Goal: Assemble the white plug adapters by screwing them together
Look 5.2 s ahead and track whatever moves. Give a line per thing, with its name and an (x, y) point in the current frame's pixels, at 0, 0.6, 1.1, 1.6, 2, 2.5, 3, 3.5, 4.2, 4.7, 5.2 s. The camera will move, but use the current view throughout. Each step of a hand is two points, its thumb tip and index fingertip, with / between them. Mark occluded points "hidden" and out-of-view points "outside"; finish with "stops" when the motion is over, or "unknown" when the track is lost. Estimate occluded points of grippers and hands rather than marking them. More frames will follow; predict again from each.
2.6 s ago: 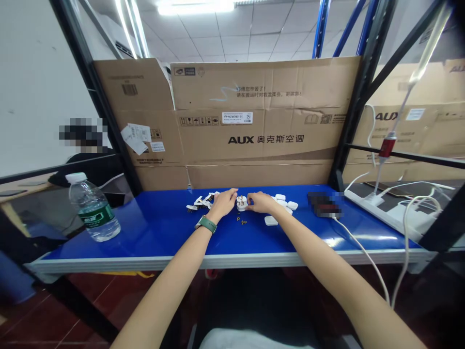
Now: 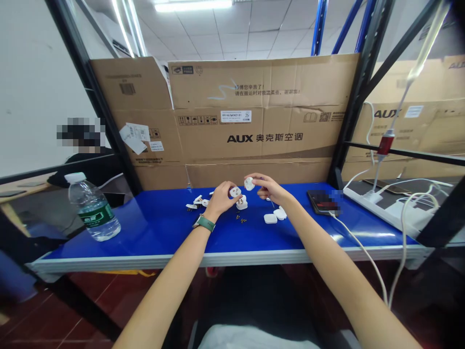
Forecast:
small screwdriver: (267, 196) (256, 185) (254, 186) (255, 185) (254, 185) (254, 183) (253, 182) (255, 183) hidden hidden hidden
white plug base with prongs: (235, 192) (237, 193) (239, 194) (241, 193) (241, 190) (243, 189) (241, 190) (241, 190) (230, 184) (234, 186) (248, 207)
white plug cover: (249, 183) (245, 190) (244, 192) (244, 191) (241, 187) (243, 186) (241, 187) (241, 188) (231, 183) (236, 185) (250, 210)
left hand: (242, 195)/(236, 190) (244, 195)/(237, 191) (244, 198)/(242, 191) (245, 197)/(243, 193) (244, 194)/(242, 185) (243, 191)/(243, 185) (239, 192)/(239, 190) (244, 194)/(242, 186) (232, 188)/(230, 181) (238, 190)/(235, 182) (252, 213)/(252, 204)
right hand: (252, 182)/(245, 179) (246, 193)/(244, 187) (242, 193)/(246, 189) (242, 187)/(248, 193) (242, 189)/(246, 190) (246, 190)/(248, 186) (244, 189)/(248, 185) (244, 187)/(248, 188) (245, 199)/(246, 198) (245, 209)/(242, 211) (256, 191)/(253, 191)

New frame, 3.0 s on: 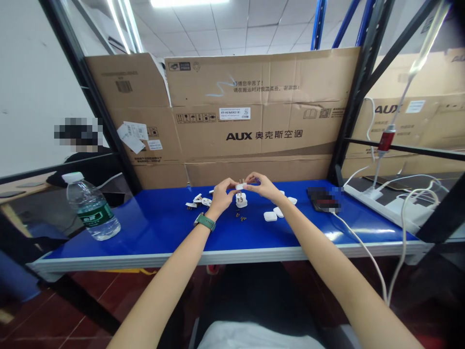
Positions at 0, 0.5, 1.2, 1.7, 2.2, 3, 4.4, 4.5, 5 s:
small screwdriver: (253, 180) (254, 181) hidden hidden hidden hidden (251, 190) stops
white plug base with prongs: (240, 188) (241, 189) (229, 182) (234, 185) (249, 205) stops
white plug cover: (240, 185) (241, 186) (231, 181) (235, 184) (250, 208) stops
left hand: (239, 190)/(238, 188) (243, 192)/(242, 184) (232, 187)/(229, 179) (237, 188)/(235, 180) (251, 211)/(252, 202) (250, 211)/(247, 205) (248, 212)/(251, 206) stops
right hand: (243, 187)/(248, 183) (244, 185)/(248, 186) (245, 197)/(245, 196) (245, 207)/(242, 209) (256, 189)/(253, 189) (249, 203)/(245, 203) (255, 170)/(256, 178) (255, 170)/(258, 179) (249, 174)/(255, 183)

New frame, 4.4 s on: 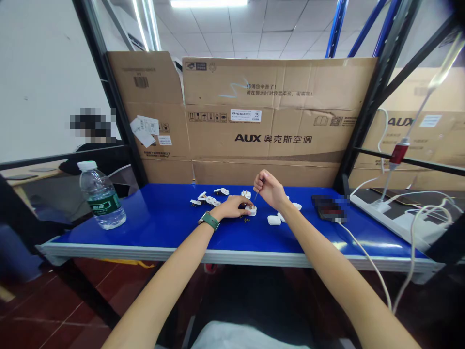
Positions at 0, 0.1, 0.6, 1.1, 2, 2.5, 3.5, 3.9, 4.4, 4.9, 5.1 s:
right hand: (263, 172)/(263, 180) (263, 172)/(265, 182) (257, 176)/(261, 185) (257, 176)/(261, 185) (256, 175)/(260, 185) (256, 175)/(260, 184) (251, 182)/(251, 182) (247, 189)/(251, 182) (249, 189)/(249, 185) (251, 185)/(249, 184) (253, 184)/(246, 179)

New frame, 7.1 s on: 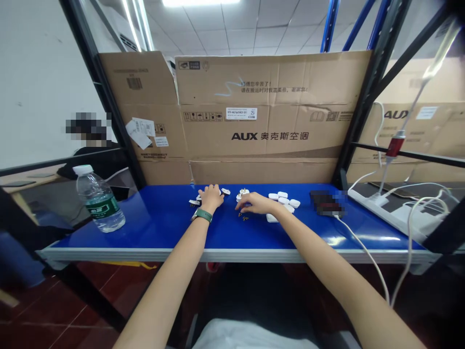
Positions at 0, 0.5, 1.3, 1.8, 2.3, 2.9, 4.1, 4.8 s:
white plug base with prongs: hidden (219, 193) (242, 195) (242, 194) (244, 199) (243, 191) (247, 191) (236, 189)
white plug cover: (273, 196) (273, 196) (257, 182) (251, 187) (247, 198) (245, 189) (247, 188) (238, 187)
left hand: (223, 195)/(220, 189) (225, 197)/(219, 190) (243, 200)/(247, 189) (244, 202)/(248, 186) (248, 208)/(249, 190) (247, 193)/(245, 184) (248, 192)/(247, 188) (237, 190)/(237, 185)
right hand: (242, 212)/(237, 211) (246, 200)/(242, 200) (257, 184)/(254, 180) (253, 194)/(249, 183) (254, 201)/(241, 198) (249, 199)/(240, 187) (250, 189)/(248, 188) (242, 211)/(238, 211)

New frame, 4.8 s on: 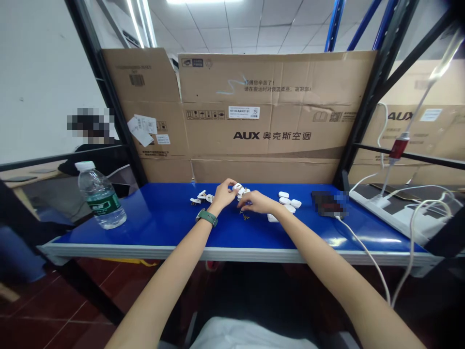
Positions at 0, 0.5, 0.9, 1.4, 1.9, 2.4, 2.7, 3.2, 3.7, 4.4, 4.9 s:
white plug base with prongs: (237, 188) (240, 191) (252, 203) (253, 207) stops
white plug cover: (238, 186) (242, 190) (253, 205) (254, 210) stops
left hand: (238, 190)/(237, 184) (242, 196)/(241, 188) (254, 210)/(253, 200) (255, 213)/(253, 205) stops
right hand: (243, 210)/(238, 210) (243, 206)/(241, 207) (253, 191)/(251, 192) (254, 202)/(251, 203) (255, 204)/(251, 204) (255, 206)/(251, 206) (255, 206)/(251, 206) (256, 206)/(251, 206) (255, 207)/(251, 207) (259, 171)/(262, 179) (253, 175)/(258, 183)

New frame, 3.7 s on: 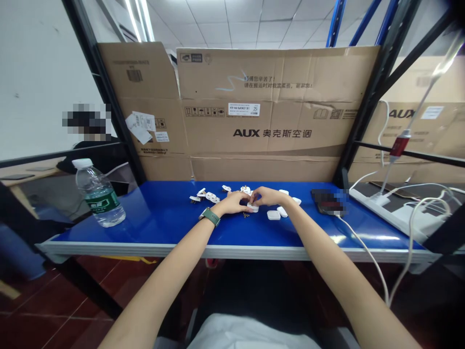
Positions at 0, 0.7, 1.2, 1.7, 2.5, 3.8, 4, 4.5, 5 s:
right hand: (255, 205)/(251, 205) (259, 169)/(262, 177) (254, 173)/(259, 181) (254, 173)/(258, 182) (253, 174)/(257, 183) (254, 173)/(259, 181) (253, 174)/(258, 182) (252, 176)/(252, 181) (253, 178)/(252, 180)

